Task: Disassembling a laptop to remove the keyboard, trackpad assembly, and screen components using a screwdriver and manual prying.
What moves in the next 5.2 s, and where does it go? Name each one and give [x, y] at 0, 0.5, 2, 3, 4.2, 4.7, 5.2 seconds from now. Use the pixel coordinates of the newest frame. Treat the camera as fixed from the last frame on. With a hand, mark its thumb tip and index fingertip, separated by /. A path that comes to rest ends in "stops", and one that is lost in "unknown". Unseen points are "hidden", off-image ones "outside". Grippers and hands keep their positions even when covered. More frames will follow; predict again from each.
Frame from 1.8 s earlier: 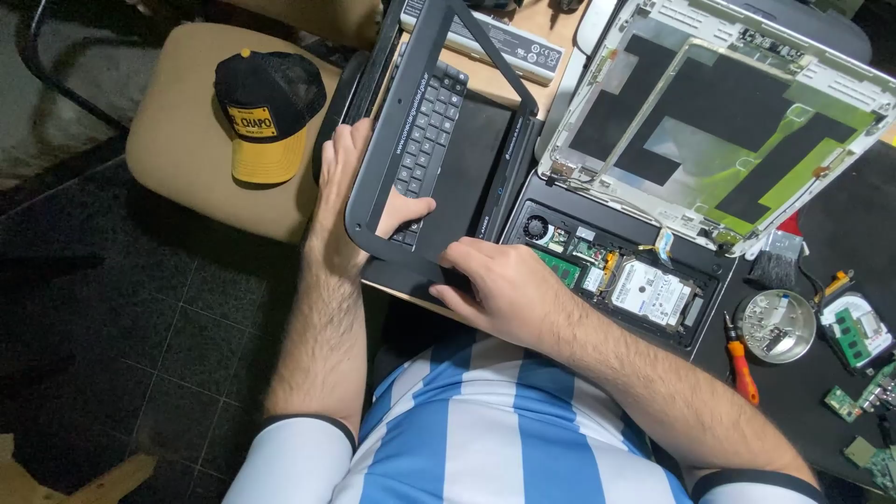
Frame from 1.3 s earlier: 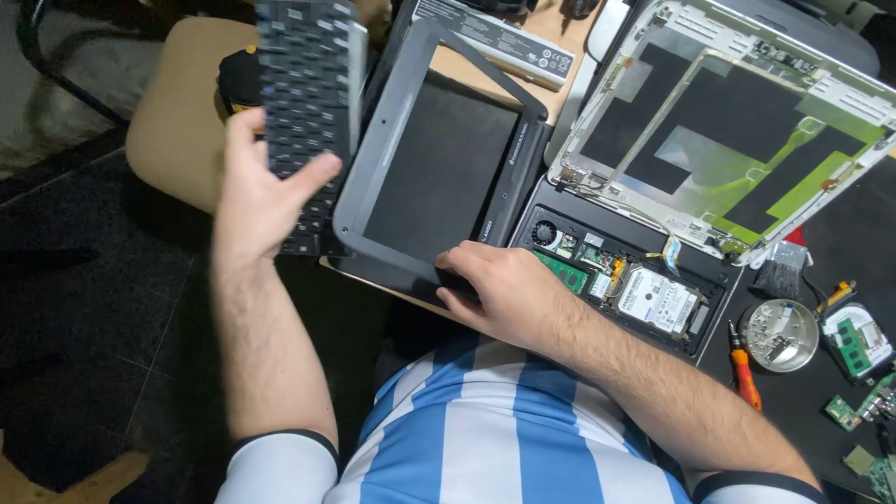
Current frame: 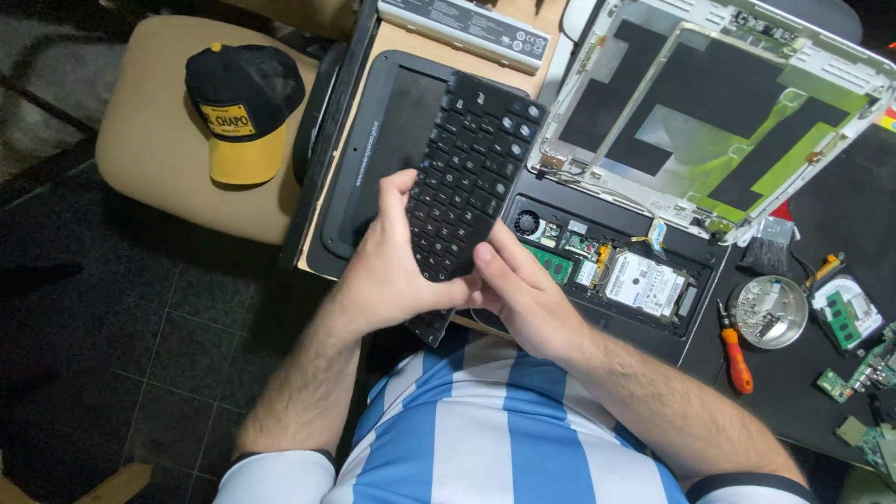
black laptop keyboard: [462, 196] [456, 213] [422, 152] stops
gray metal keyboard backing plate: hidden [502, 228] [631, 298] [595, 261] [600, 260] stops
left hand: [479, 287]/[422, 177] [472, 289]/[451, 191] [523, 271]/[521, 285] [507, 235]/[496, 238] [510, 239]/[523, 215] [519, 251]/[528, 215] [522, 243]/[541, 216]
right hand: [483, 250]/[458, 208] [503, 246]/[489, 200] [713, 343]/[771, 318] [660, 319]/[669, 290] [595, 337]/[617, 287] [595, 341]/[623, 283] [566, 355]/[606, 280]

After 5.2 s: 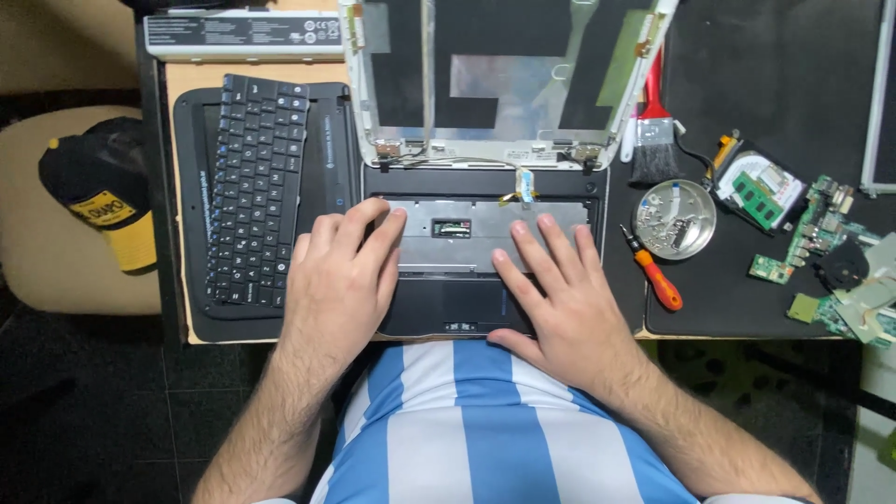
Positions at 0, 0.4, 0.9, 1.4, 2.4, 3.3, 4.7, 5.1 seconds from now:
left hand: [392, 247]/[399, 214] [388, 246]/[399, 214] [389, 249]/[397, 213] [438, 268]/[461, 225] [485, 257]/[494, 221] [391, 225]/[403, 190] [372, 255]/[391, 213] [369, 252]/[390, 204]
right hand: [487, 337]/[493, 252] [503, 349]/[499, 253] [568, 257]/[580, 234] [566, 257]/[562, 240] [559, 282]/[567, 251] [478, 321]/[485, 256] [467, 343]/[452, 247] [514, 310]/[523, 284]

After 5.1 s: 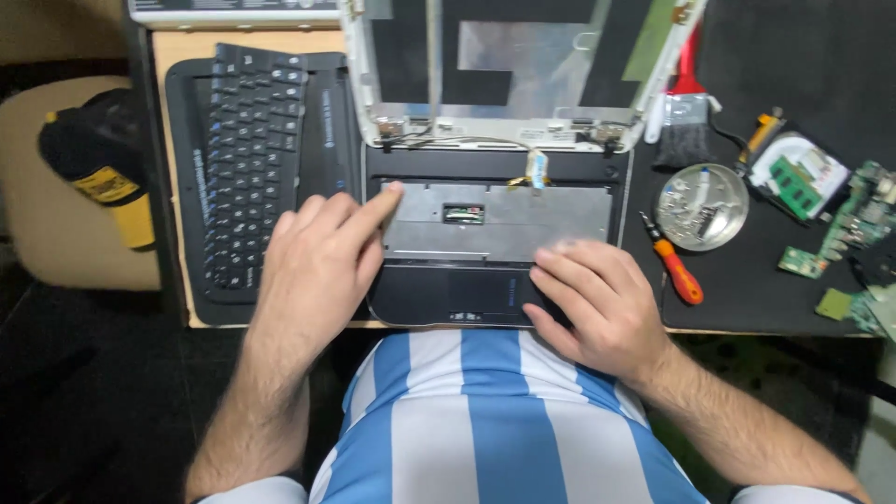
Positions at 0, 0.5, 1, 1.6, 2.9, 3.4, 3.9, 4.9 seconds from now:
left hand: [374, 238]/[396, 187] [371, 237]/[381, 206] [380, 228]/[390, 188] [373, 233]/[401, 191] [374, 233]/[389, 204] [375, 232]/[392, 205] [444, 229]/[452, 220] [444, 225]/[452, 207]
right hand: [524, 302]/[535, 275] [582, 307]/[602, 264] [566, 332]/[588, 243] [569, 332]/[599, 246] [461, 282]/[480, 220] [476, 269]/[493, 232] [497, 276]/[496, 241] [503, 280]/[499, 243]

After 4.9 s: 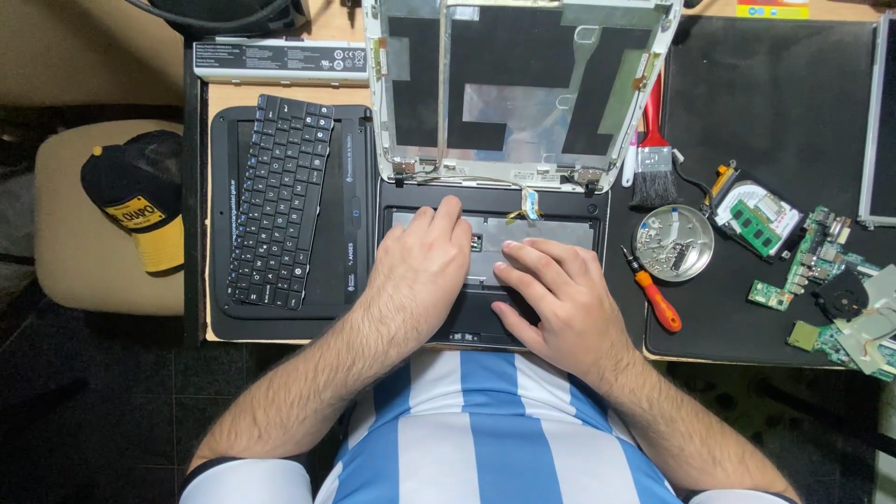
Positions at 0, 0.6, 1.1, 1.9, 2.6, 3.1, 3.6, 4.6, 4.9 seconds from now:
left hand: [446, 253]/[454, 237] [445, 245]/[456, 231] [434, 236]/[433, 236] [393, 282]/[386, 283] [394, 293]/[395, 273] [424, 282]/[402, 240] [390, 286]/[378, 246] [388, 334]/[376, 260] [405, 340]/[384, 263]
right hand: [498, 303]/[495, 270] [498, 306]/[496, 273] [498, 304]/[498, 274] [507, 309]/[514, 287] [511, 313]/[524, 289] [490, 321]/[487, 263] [504, 305]/[511, 274] [507, 305]/[509, 276] [518, 307]/[518, 276]

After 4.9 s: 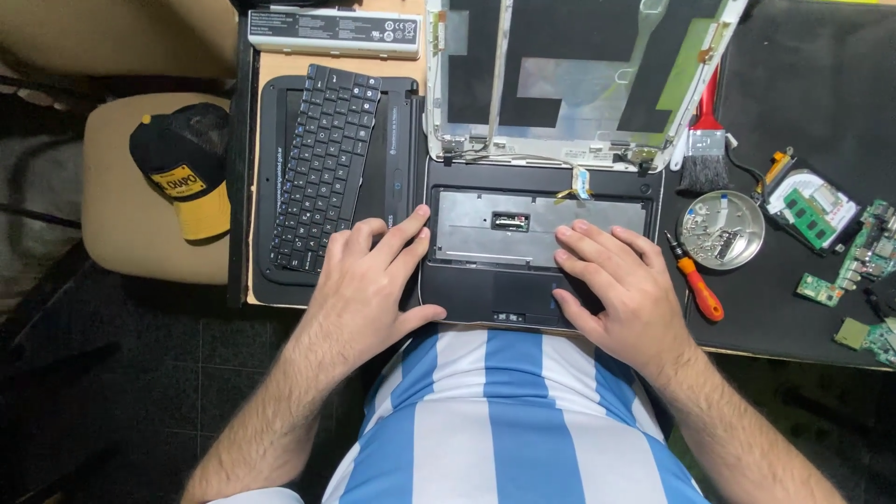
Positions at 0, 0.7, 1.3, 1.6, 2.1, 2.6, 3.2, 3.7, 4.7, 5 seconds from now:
black laptop keyboard: [325, 171] [325, 171] [325, 171] [328, 157] [323, 167] [528, 291] [534, 283] [536, 280] [512, 272] [512, 270]
left hand: [439, 315]/[423, 237] [502, 278]/[483, 227] [479, 276]/[449, 293] [347, 213]/[318, 190] [349, 218]/[272, 171] [448, 290]/[472, 281] [491, 325]/[465, 288] [509, 284]/[499, 279] [503, 223]/[491, 228] [502, 225]/[487, 227]
right hand: [554, 289]/[556, 258] [562, 275]/[571, 271] [590, 307]/[603, 318] [624, 282]/[607, 287] [592, 279]/[582, 284] [584, 296]/[601, 244] [611, 325]/[605, 311] [555, 299]/[563, 281] [516, 256]/[513, 232] [517, 255]/[511, 232]

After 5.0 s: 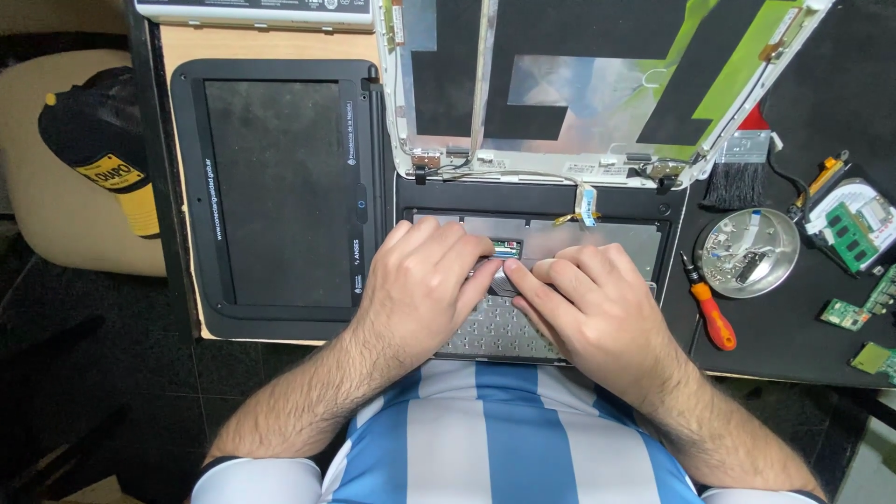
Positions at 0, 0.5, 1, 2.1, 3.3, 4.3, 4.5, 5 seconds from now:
left hand: [498, 256]/[480, 259] [488, 260]/[471, 263] [481, 287]/[487, 268] [509, 338]/[490, 274] stops
right hand: [517, 294]/[510, 267] [517, 289]/[509, 260] [520, 283]/[508, 256] [520, 282]/[508, 264] [515, 283]/[505, 262] [522, 278]/[507, 249] [508, 273]/[503, 251] [501, 271]/[502, 252]

